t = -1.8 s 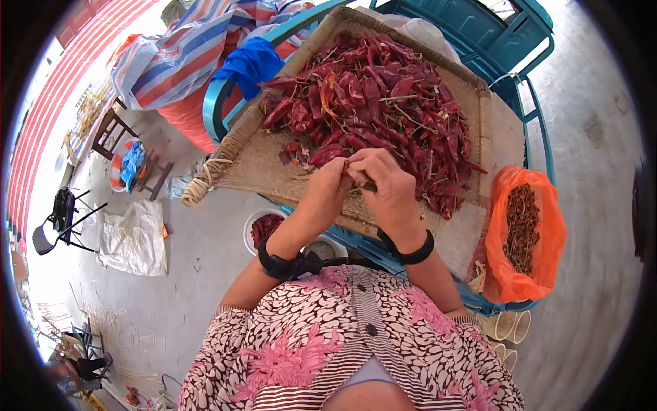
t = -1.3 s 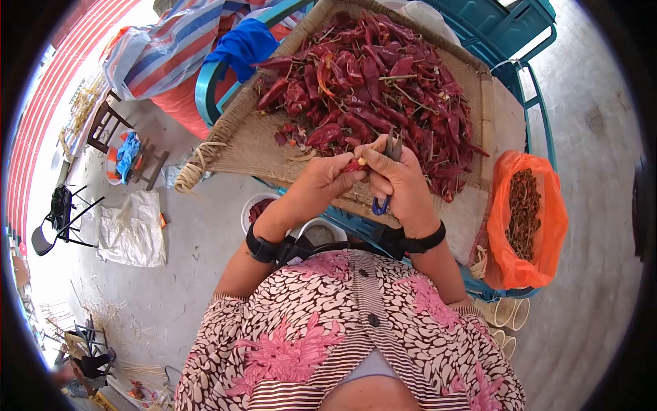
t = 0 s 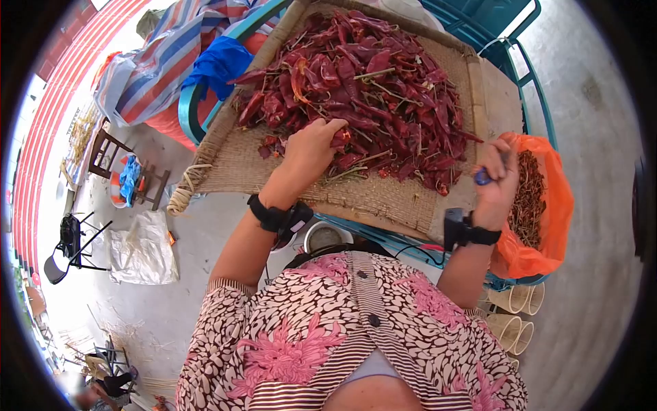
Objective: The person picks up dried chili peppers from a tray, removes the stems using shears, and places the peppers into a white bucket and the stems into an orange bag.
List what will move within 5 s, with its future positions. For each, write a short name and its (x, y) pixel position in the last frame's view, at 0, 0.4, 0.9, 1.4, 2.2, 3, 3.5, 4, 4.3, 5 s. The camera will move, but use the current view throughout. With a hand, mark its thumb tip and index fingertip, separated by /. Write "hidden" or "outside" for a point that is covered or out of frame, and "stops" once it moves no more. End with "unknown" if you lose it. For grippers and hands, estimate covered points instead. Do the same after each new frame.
small blue-handled shears: (491, 170) (395, 159) (383, 149) (372, 167) (376, 190) (522, 167) (407, 149) (387, 153) (376, 165) (365, 178)
handful of dried red chili peppers: (340, 138) (341, 140) (329, 160) (324, 156) (320, 171) (358, 139) (362, 138) (336, 149) (329, 159) (321, 177)
chili stem: hidden (348, 121) (358, 157) (347, 159) (356, 170) hidden hidden hidden hidden hidden
chili stem: hidden hidden hidden hidden hidden hidden (385, 133) (356, 137) (343, 149) (341, 165)
left hand: (334, 146)/(341, 125) (338, 150)/(335, 132) (347, 166)/(334, 150) (344, 165)/(342, 167) (338, 185)/(344, 174) (350, 149)/(353, 126) (362, 153)/(355, 128) (353, 161)/(339, 126) (342, 160)/(338, 143) (344, 175)/(334, 172)
right hand: (517, 143)/(507, 145) (377, 136)/(374, 136) (356, 141)/(353, 137) (345, 158)/(347, 152) (370, 156)/(359, 161) (510, 155)/(516, 150) (389, 140)/(387, 134) (361, 147)/(361, 139) (347, 157)/(353, 152) (350, 153)/(349, 156)

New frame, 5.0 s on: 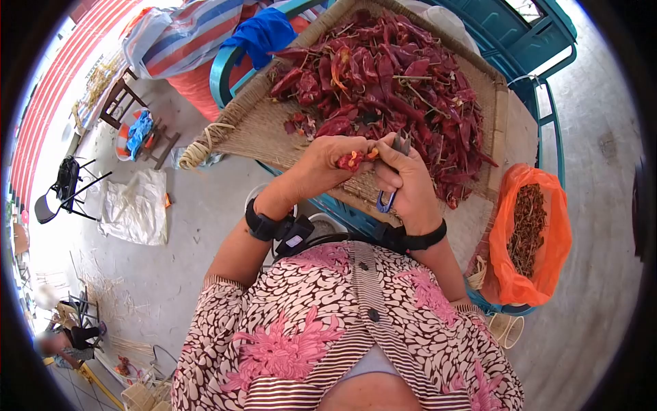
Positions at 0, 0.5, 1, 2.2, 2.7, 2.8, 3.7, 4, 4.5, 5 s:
small blue-handled shears: (393, 171) (461, 158) (526, 215) (399, 161) (399, 136) (399, 132) (390, 153) (385, 164) (404, 152) (429, 125)
handful of dried red chili peppers: (350, 160) (309, 159) (253, 201) hidden hidden hidden hidden hidden hidden hidden
dried red chili pepper: hidden hidden hidden (346, 121) (356, 136) (358, 135) (364, 147) (357, 156) (357, 171) (377, 147)
chili stem: (373, 153) (462, 124) hidden hidden hidden hidden hidden hidden hidden hidden
left hand: (373, 163)/(364, 158) (330, 170)/(324, 167) (261, 207)/(256, 203) (344, 131)/(353, 106) (363, 145)/(363, 127) (367, 142)/(367, 126) (368, 159)/(362, 153) (360, 161)/(366, 157) (367, 172)/(366, 179) (386, 159)/(386, 151)
right hand: (384, 143)/(382, 146) (477, 124)/(467, 124) (542, 199)/(539, 198) (389, 134)/(382, 129) (372, 126)/(370, 121) (375, 123)/(373, 118) (382, 131)/(377, 133) (380, 141)/(375, 143) (378, 151)/(380, 149) (420, 117)/(428, 114)

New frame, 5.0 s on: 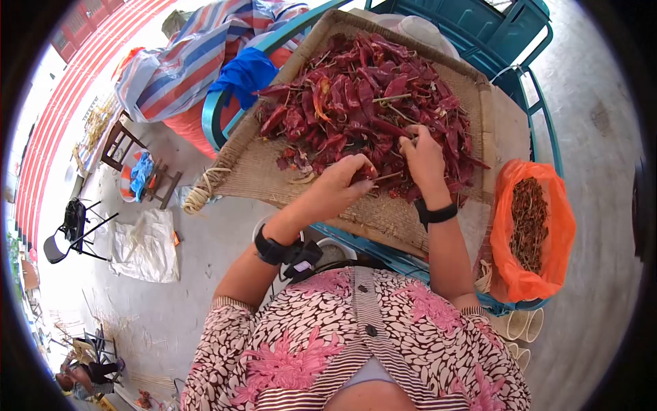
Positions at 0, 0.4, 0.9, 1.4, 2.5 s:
small blue-handled shears: (413, 142) (410, 141) (406, 153) (402, 151) (476, 190)
dried red chili pepper: (362, 174) (349, 163) (328, 148) (338, 157) (243, 238)
long dried red chili pepper: (389, 127) (388, 130) (376, 145) (354, 150) (246, 240)
left hand: (372, 184)/(372, 177) (371, 167)/(370, 164) (345, 138)/(346, 131) (360, 163)/(350, 129) (248, 233)/(251, 229)
right hand: (403, 136)/(411, 131) (403, 141)/(410, 133) (400, 148)/(395, 131) (381, 144)/(382, 134) (471, 172)/(471, 167)

